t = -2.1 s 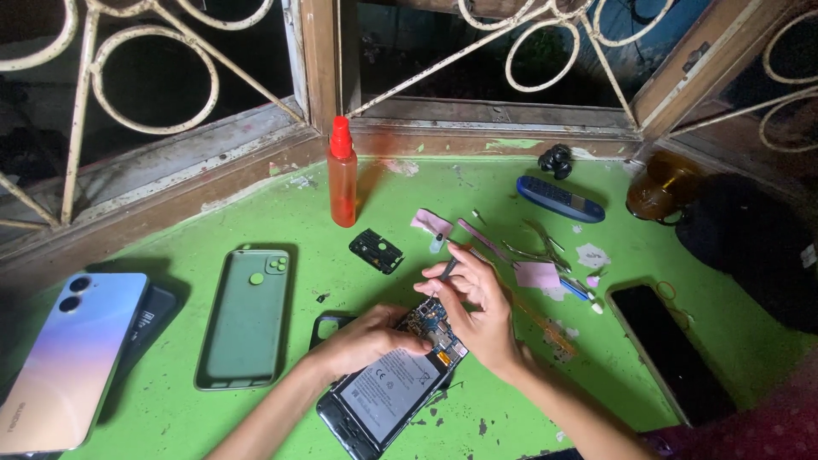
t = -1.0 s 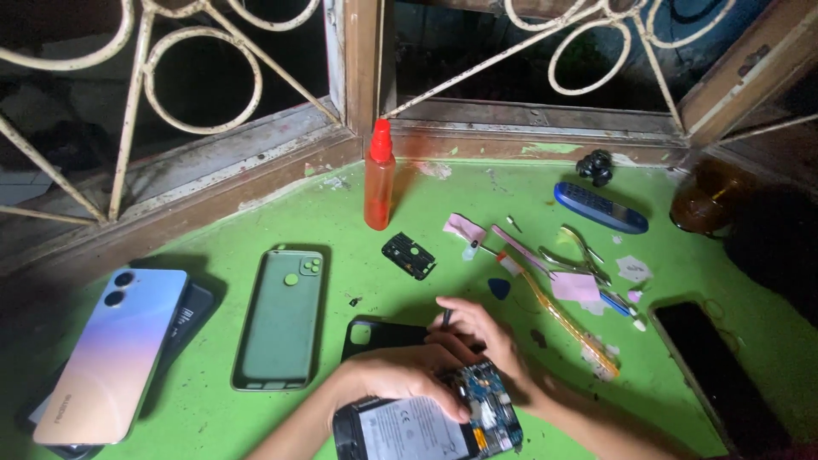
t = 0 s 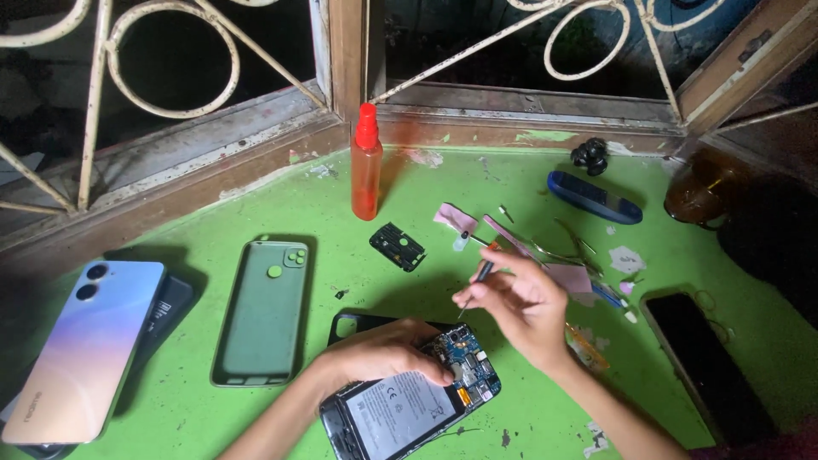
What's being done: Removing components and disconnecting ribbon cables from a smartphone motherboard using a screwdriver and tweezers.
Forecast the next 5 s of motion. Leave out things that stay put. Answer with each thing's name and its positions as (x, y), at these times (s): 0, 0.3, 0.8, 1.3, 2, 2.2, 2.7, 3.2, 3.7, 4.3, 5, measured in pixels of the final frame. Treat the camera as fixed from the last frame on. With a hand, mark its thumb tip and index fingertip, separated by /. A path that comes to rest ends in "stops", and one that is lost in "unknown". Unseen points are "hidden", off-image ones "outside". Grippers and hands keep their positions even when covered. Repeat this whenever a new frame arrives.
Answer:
small black screwdriver: (477, 285) (480, 287) (471, 298) (470, 301) (473, 307) (465, 312) (474, 316) (478, 311) (462, 312) (458, 310) (479, 290)
left hand: (450, 383)/(438, 383) (452, 387)/(446, 383) (451, 385)/(447, 382) (451, 385)/(447, 379) (459, 364)/(437, 363) (460, 362)/(440, 362) (461, 366)/(437, 366) (460, 366)/(433, 365) (458, 365)/(450, 367) (458, 359)/(463, 359) (457, 366)/(436, 367)
right hand: (474, 291)/(479, 256) (476, 296)/(484, 256) (465, 312)/(473, 273) (463, 317)/(474, 277) (472, 316)/(485, 293) (469, 320)/(476, 302) (460, 325)/(477, 308) (468, 320)/(486, 305) (448, 332)/(472, 299) (447, 320)/(466, 294) (467, 311)/(478, 256)

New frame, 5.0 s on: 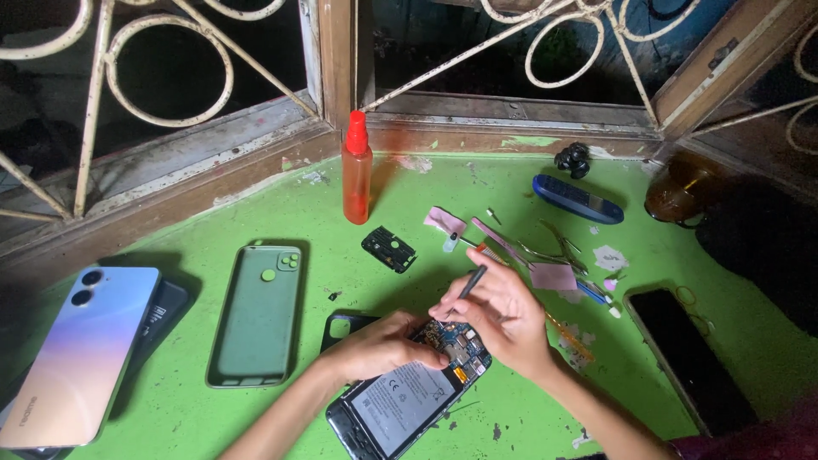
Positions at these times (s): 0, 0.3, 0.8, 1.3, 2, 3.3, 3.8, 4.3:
opened smartphone with exposed motherboard and battery: (409, 390) (394, 335) (364, 287) (380, 304) (423, 373) stops
small black screwdriver: (468, 287) (501, 248) (432, 313) (460, 301) (469, 304) (454, 321) stops
left hand: (448, 362)/(428, 364) (413, 296)/(416, 297) (371, 251)/(377, 238) (388, 269)/(397, 261) (457, 341)/(464, 335) (456, 344)/(466, 332) stops
right hand: (456, 308)/(466, 255) (487, 262)/(510, 215) (426, 331)/(432, 290) (448, 314)/(468, 280) (462, 312)/(478, 290) (449, 327)/(470, 313) (441, 344)/(464, 320) (459, 333)/(466, 319)

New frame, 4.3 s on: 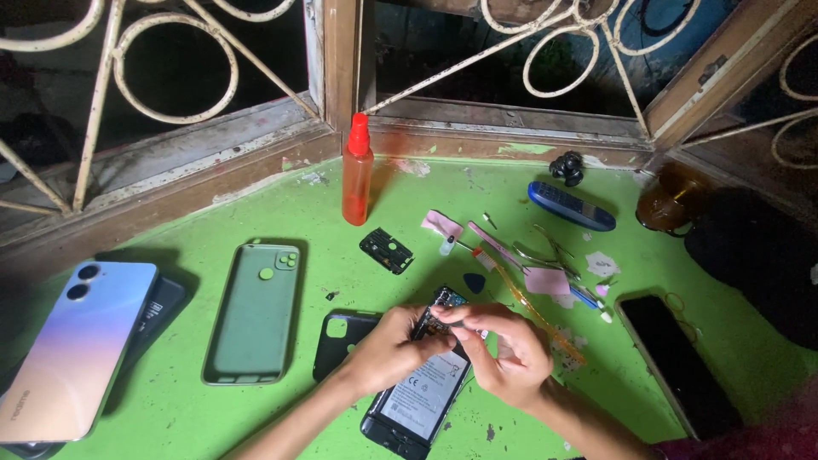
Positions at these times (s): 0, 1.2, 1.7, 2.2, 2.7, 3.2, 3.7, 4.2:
opened smartphone with exposed motherboard and battery: (423, 377) (425, 373) (411, 343) (368, 292) (373, 288) (416, 303) (424, 323) (426, 331)
small black screwdriver: (454, 322) (456, 321) (520, 259) (431, 312) hidden hidden hidden hidden
left hand: (455, 343)/(466, 332) (455, 337)/(464, 318) (432, 316)/(433, 319) (374, 259)/(383, 252) (387, 253)/(380, 257) (436, 263)/(427, 266) (433, 288)/(436, 275) (434, 298)/(435, 300)
right hand: (457, 334)/(464, 319) (442, 328)/(464, 298) (519, 265)/(512, 258) (426, 325)/(422, 320) (437, 286)/(429, 276) (471, 247)/(460, 237) (449, 270)/(456, 251) (454, 276)/(459, 263)

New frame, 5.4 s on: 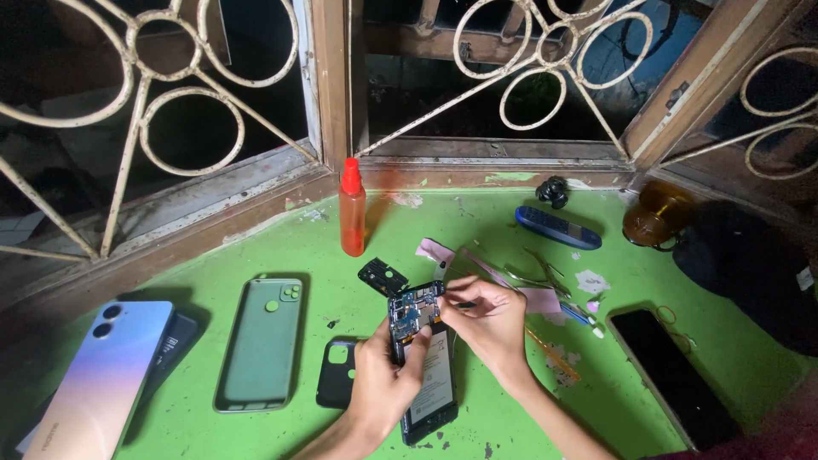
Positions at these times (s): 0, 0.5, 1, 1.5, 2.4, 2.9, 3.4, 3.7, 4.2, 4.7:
pink tweezers: (483, 266) (483, 266) (483, 266) (483, 266) (483, 266) (483, 266) (500, 275) (486, 264) (523, 252) (504, 276)
left hand: (426, 332)/(429, 320) (420, 325)/(424, 313) (424, 329)/(422, 335) (426, 327)/(423, 335) (426, 333)/(428, 321) (424, 334)/(426, 333) (422, 330)/(426, 328) (428, 332)/(435, 317) (427, 342)/(435, 324) (418, 332)/(408, 350)
right hand: (440, 304)/(443, 304) (434, 303)/(436, 289) (441, 304)/(443, 295) (441, 305)/(446, 293) (439, 306)/(443, 290) (431, 311)/(435, 287) (506, 292)/(504, 275) (500, 285)/(492, 284) (516, 275)/(507, 265) (491, 285)/(483, 285)

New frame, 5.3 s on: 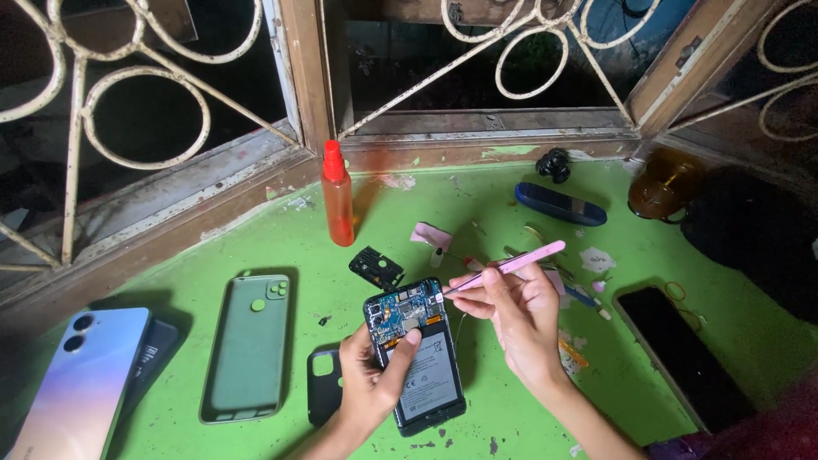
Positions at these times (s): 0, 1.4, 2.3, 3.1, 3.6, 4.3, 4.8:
pink tweezers: (509, 266) (528, 317) (448, 373) (436, 376) (498, 366) (503, 305) (497, 303)
left hand: (416, 334)/(413, 342) (414, 332)/(411, 343) (413, 333)/(411, 323) (414, 336)/(413, 334) (404, 329)/(402, 338) (418, 331)/(419, 333) (422, 333)/(420, 338)
right hand: (485, 276)/(478, 273) (486, 309)/(491, 302) (427, 345)/(436, 332) (426, 343)/(436, 355) (474, 344)/(481, 352) (448, 300)/(445, 288) (442, 306)/(442, 298)

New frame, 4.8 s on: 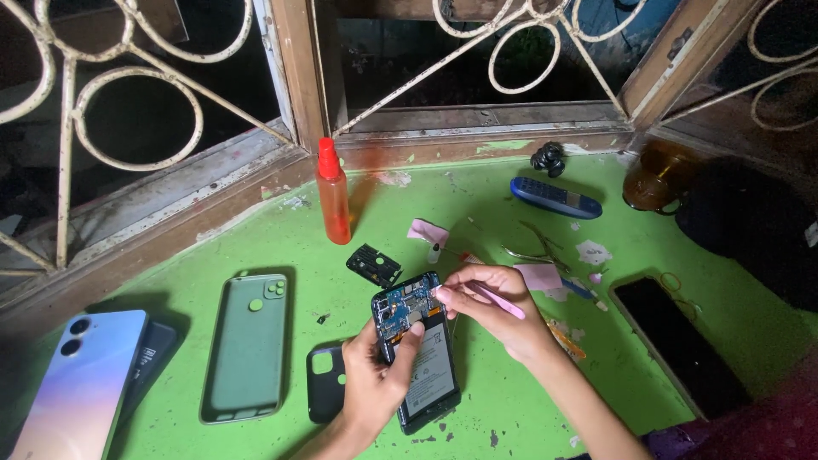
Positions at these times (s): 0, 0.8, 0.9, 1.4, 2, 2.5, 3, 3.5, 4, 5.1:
opened smartphone with exposed motherboard and battery: (417, 353) (414, 352) (417, 354) (423, 360) stops
pink tweezers: (493, 298) (505, 282) (496, 284) (491, 270) (484, 247) (482, 257) (483, 258) (482, 263) (485, 261) (489, 262)
small silver square phone component: (437, 293) (454, 280) hidden hidden hidden hidden hidden hidden hidden hidden
left hand: (419, 329)/(417, 335) (411, 322)/(412, 328) (416, 324)/(415, 331) (425, 326)/(429, 317) (436, 335)/(441, 320) (429, 330)/(435, 319) (426, 327)/(433, 311) (429, 331)/(434, 318) stops
right hand: (439, 302)/(439, 294) (459, 287)/(459, 281) (465, 290)/(461, 283) (479, 295)/(473, 304) (453, 282)/(450, 262) (452, 286)/(446, 264) (453, 292)/(450, 267) (454, 294)/(449, 275) stops

